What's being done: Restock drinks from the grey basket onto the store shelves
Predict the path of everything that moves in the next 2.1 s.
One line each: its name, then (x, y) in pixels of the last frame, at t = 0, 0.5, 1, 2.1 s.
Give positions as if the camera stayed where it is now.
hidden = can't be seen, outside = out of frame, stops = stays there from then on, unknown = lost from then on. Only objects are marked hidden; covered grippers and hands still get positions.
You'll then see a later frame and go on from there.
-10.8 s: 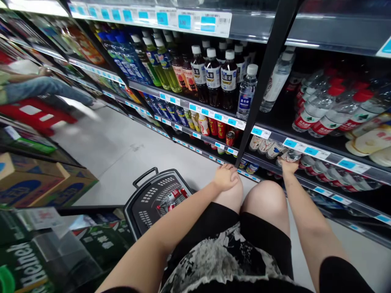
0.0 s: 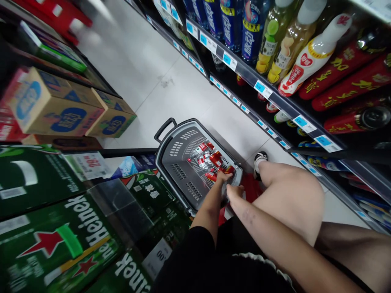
red can with yellow lettering: hidden (216, 188) (224, 200) outside

